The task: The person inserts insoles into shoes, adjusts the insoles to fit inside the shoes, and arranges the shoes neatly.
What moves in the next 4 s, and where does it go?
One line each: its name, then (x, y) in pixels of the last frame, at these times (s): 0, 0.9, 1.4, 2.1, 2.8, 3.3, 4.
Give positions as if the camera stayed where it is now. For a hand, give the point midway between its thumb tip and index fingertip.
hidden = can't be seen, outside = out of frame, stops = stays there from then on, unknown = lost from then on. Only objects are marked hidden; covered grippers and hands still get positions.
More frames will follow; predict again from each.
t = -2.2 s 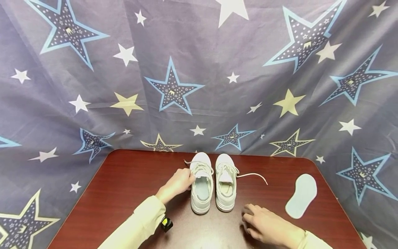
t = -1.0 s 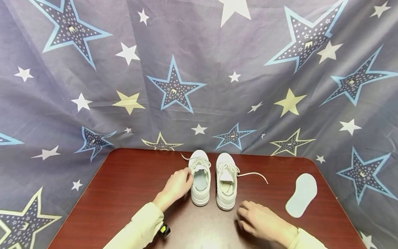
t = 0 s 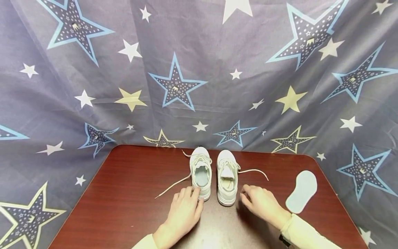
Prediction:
white sneaker: (227, 178) (226, 177) (227, 178) (232, 181) (236, 193) (238, 209) (233, 223)
right hand: (238, 193) (230, 168) (231, 170) (235, 173) (239, 182) (240, 196) (236, 214)

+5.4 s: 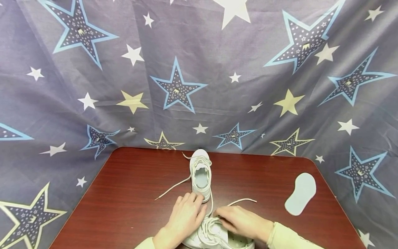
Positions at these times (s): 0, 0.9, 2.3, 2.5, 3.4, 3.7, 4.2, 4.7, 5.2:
left hand: (200, 203) (219, 234) (212, 231) stops
right hand: (213, 218) (232, 223) (231, 223) (231, 223) (233, 220) (249, 202) (287, 185) (295, 182) (294, 182)

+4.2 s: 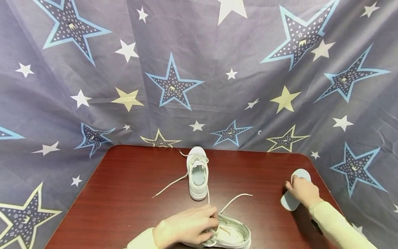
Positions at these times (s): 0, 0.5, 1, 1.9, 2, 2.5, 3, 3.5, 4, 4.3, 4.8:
light blue insole: (296, 190) (295, 189) (294, 189) (295, 189) (295, 190) (296, 190) (290, 191) (282, 194) (277, 196) (272, 200) (267, 207)
right hand: (283, 182) (291, 178) (290, 179) (288, 183) (288, 183) (288, 183) (282, 183) (272, 185) (267, 186) (262, 189) (255, 197)

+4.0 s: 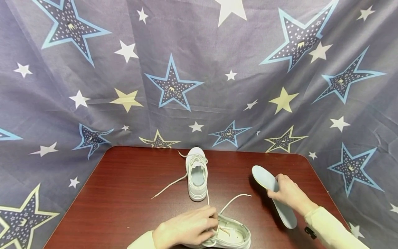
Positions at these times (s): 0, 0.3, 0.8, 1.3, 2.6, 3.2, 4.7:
light blue insole: (276, 196) (271, 200) (267, 207) (263, 220) (247, 233) (235, 232) (221, 231)
right hand: (266, 186) (261, 189) (255, 197) (248, 211) (246, 230) (237, 231) (222, 236)

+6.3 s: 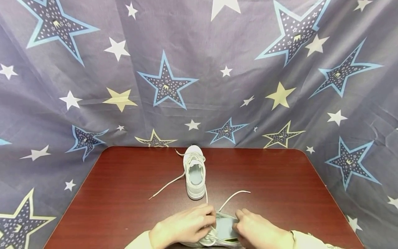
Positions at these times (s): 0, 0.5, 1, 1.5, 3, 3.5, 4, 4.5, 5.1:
light blue insole: (227, 228) (226, 228) (224, 227) (221, 227) (217, 224) hidden hidden hidden (221, 228)
right hand: (234, 234) (232, 236) (228, 236) (224, 237) (215, 232) (213, 231) (210, 229) (217, 235) (226, 236)

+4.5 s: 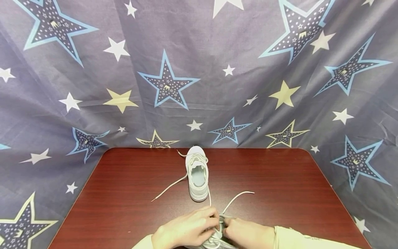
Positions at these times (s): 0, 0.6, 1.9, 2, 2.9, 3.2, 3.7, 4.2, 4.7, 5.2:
white sneaker: (217, 237) (217, 237) (217, 237) (217, 237) (219, 237) (218, 236) (218, 235) (218, 235) (221, 234) (236, 229)
light blue insole: hidden (224, 231) (224, 233) (224, 233) (236, 239) (236, 239) (236, 239) (236, 239) (243, 244) (255, 243)
left hand: (210, 228) (210, 228) (210, 229) (210, 229) (212, 228) (206, 212) (193, 195) stops
right hand: (221, 238) (230, 240) (235, 244) (234, 245) (222, 222) (218, 215) (216, 219) (215, 223) (224, 225) (239, 219)

